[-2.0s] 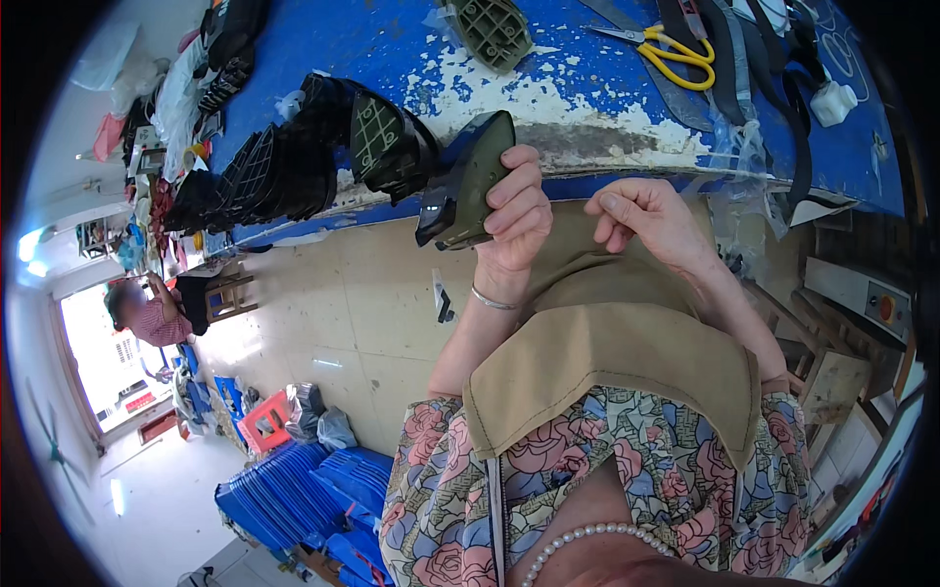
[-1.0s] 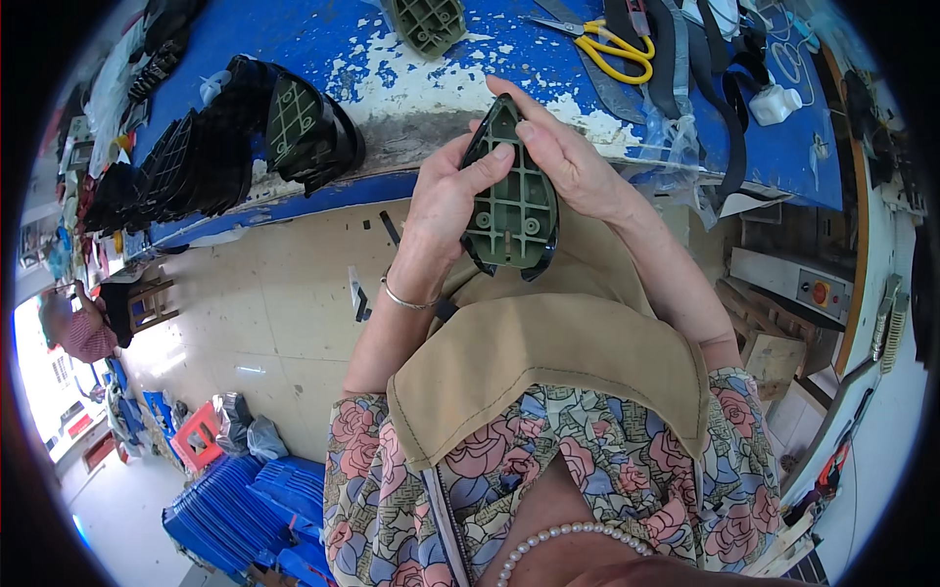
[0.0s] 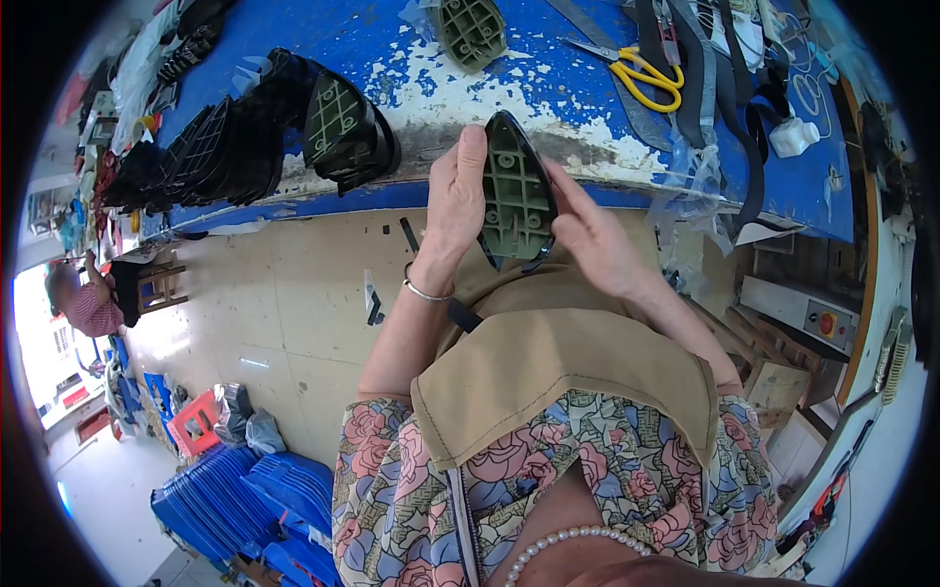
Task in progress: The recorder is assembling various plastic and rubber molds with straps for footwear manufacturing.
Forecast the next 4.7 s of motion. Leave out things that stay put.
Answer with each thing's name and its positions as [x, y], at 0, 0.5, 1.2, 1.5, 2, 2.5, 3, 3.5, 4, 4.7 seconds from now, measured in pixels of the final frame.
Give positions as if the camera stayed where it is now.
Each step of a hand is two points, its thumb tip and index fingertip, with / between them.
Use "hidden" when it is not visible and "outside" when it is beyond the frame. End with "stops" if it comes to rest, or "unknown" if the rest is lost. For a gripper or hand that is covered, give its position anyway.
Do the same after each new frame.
green shoe mold with black trim: [515, 191] [547, 247] [531, 203] [528, 213] [522, 207] [516, 175] [521, 173] [525, 171] [550, 155] [544, 180]
left hand: [468, 125]/[511, 152] [554, 180]/[552, 177] [492, 138]/[521, 167] [499, 137]/[521, 168] [514, 137]/[503, 163] [484, 109]/[481, 159] [482, 103]/[474, 151] [473, 93]/[524, 119] [508, 194]/[515, 171] [514, 210]/[515, 194]
right hand: [566, 208]/[555, 160] [537, 158]/[480, 166] [538, 169]/[542, 112] [537, 179]/[539, 134] [543, 180]/[533, 131] [546, 213]/[541, 236] [546, 215]/[552, 237] [580, 216]/[576, 187] [595, 218]/[579, 210] [580, 228]/[584, 202]

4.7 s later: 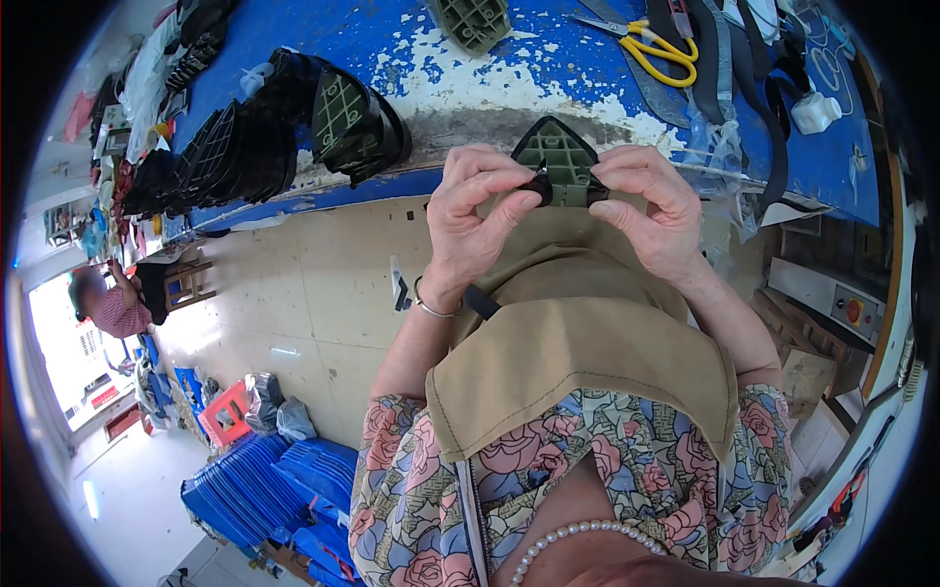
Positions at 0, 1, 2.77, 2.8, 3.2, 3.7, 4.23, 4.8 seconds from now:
green shoe mold with black trim: [557, 161] [548, 207] [527, 161] [526, 161] [527, 157] [530, 153] [551, 122] [531, 154]
left hand: [527, 192]/[527, 177] [531, 162]/[538, 194] [477, 112]/[519, 109] [477, 111]/[520, 109] [479, 110]/[513, 107] [480, 111]/[510, 107] [552, 173]/[538, 134] [468, 138]/[508, 125]
right hand: [596, 209]/[599, 183] [584, 196]/[570, 191] [558, 196]/[571, 123] [558, 198]/[572, 124] [554, 206]/[573, 129] [552, 202]/[570, 128] [570, 162]/[604, 109] [553, 211]/[585, 133]

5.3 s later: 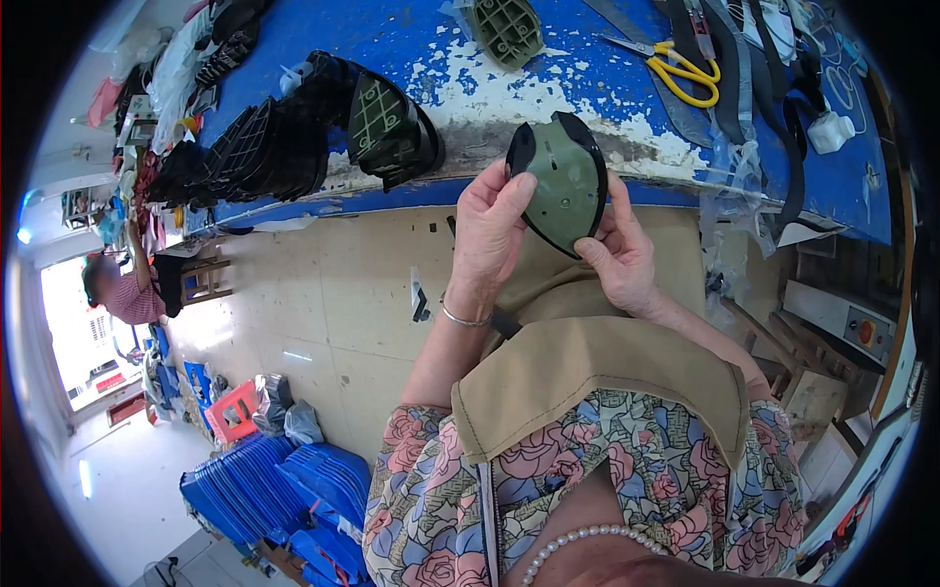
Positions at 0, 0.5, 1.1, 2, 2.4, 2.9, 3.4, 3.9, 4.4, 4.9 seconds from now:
green shoe mold with black trim: [558, 181] [557, 205] [574, 231] [559, 227] [345, 92] [356, 107] [356, 107] [364, 105] [375, 115] [365, 117]
left hand: [512, 169]/[532, 153] [519, 189]/[537, 168] [558, 219]/[558, 223] [571, 233]/[554, 207] [467, 227]/[456, 195] [545, 218]/[545, 191] [543, 168]/[544, 146] [369, 125]/[371, 110] [336, 144]/[344, 117] [579, 162]/[589, 135]
right hand: [578, 247]/[602, 171] [606, 215]/[599, 170] [593, 249]/[613, 237] [602, 228]/[606, 222] [422, 92]/[410, 85] [536, 145]/[532, 137] [633, 148]/[622, 142] [409, 99]/[405, 82] [391, 76]/[404, 76] [729, 159]/[726, 149]

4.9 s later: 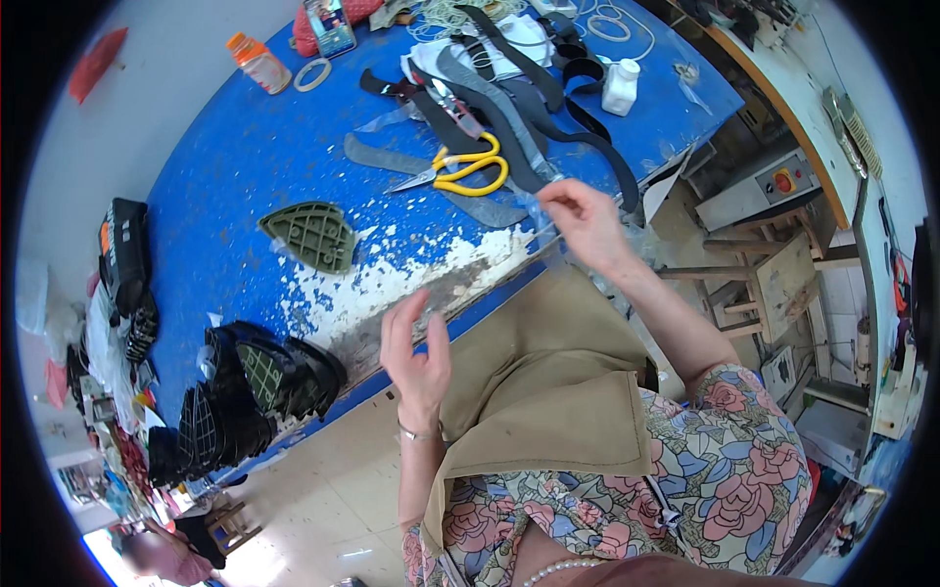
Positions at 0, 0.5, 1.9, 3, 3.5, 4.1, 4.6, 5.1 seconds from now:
red utility knife: [458, 114] [458, 114] [458, 114] [458, 114] [487, 95] [540, 90] [551, 111] [543, 108]
left hand: [433, 318]/[424, 295] [448, 273]/[451, 261] [460, 269]/[461, 257] stops
right hand: [548, 207]/[540, 201] [501, 194]/[501, 168] [450, 142]/[460, 117] [500, 114]/[502, 103] [511, 81]/[516, 78] [562, 82]/[564, 74] [463, 119]/[465, 99] [497, 111]/[501, 99]

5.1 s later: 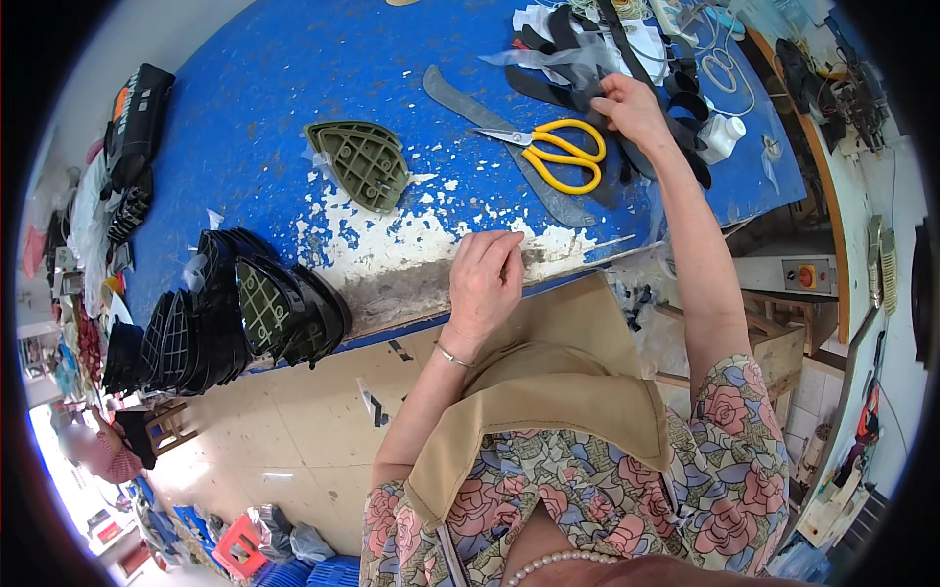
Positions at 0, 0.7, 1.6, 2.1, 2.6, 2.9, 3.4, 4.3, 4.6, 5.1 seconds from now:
glossy black curved strap: [687, 110] [687, 110] [682, 98] [690, 72] [730, 71] [709, 101] [632, 174] [648, 187] [667, 197] [637, 211]
glossy black curved strap: hidden [686, 66] [686, 66] [687, 45] [715, 15] [694, 15] [606, 106] [626, 152] [603, 130] [603, 130]
right hand: [594, 105]/[600, 95] [639, 141]/[649, 125] [700, 91]/[700, 87] [708, 65]/[704, 62] [739, 38]/[728, 25] [732, 48]/[709, 29] [663, 162]/[638, 150] [675, 190]/[669, 177] [708, 174]/[700, 162] [710, 169]/[700, 159]

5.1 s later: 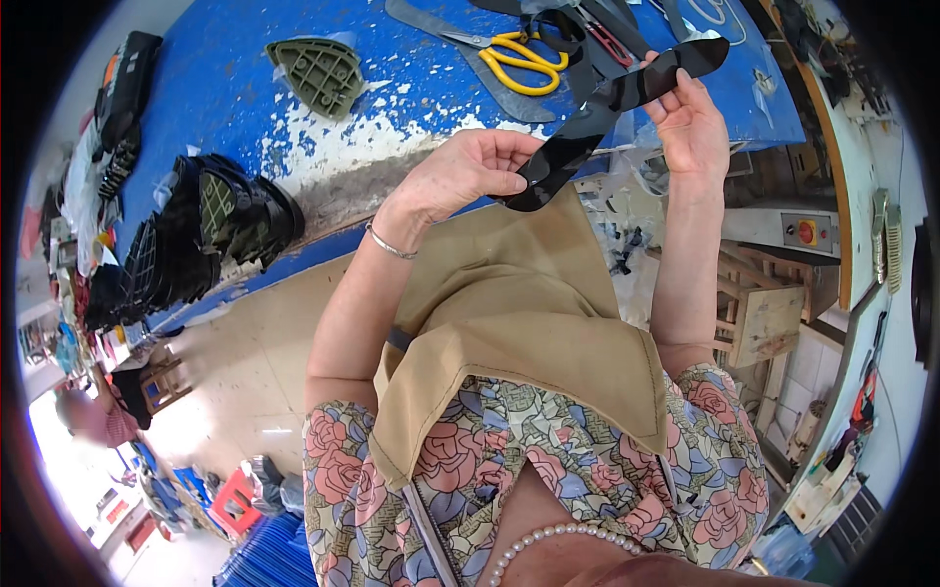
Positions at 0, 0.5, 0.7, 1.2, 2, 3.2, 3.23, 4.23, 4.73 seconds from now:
glossy black curved strap: [602, 114] [640, 129] [639, 128] [638, 131] [727, 119] [650, 66] [647, 61] [628, 85] [628, 85]
glossy black curved strap: [558, 32] [558, 32] [558, 32] [558, 32] [568, 41] [587, 37] [588, 40] [584, 75] [584, 75]
dark gray curved strap: [674, 19] [674, 19] [674, 19] [674, 19] [674, 19] [674, 19] [674, 19] outside [656, 53]
left hand: [521, 187]/[548, 153] [553, 205]/[566, 184] [550, 200]/[563, 181] [532, 192]/[539, 181] [561, 54]/[567, 31] [573, 16]/[576, 17] [573, 13]/[575, 13] [431, 117]/[428, 101] [402, 170]/[399, 156]
right hand: [682, 72]/[670, 64] [709, 97]/[704, 90] [708, 97]/[703, 92] [716, 104]/[707, 93] [737, 101]/[736, 96] [645, 6]/outside outside outside [647, 31]/[635, 12]

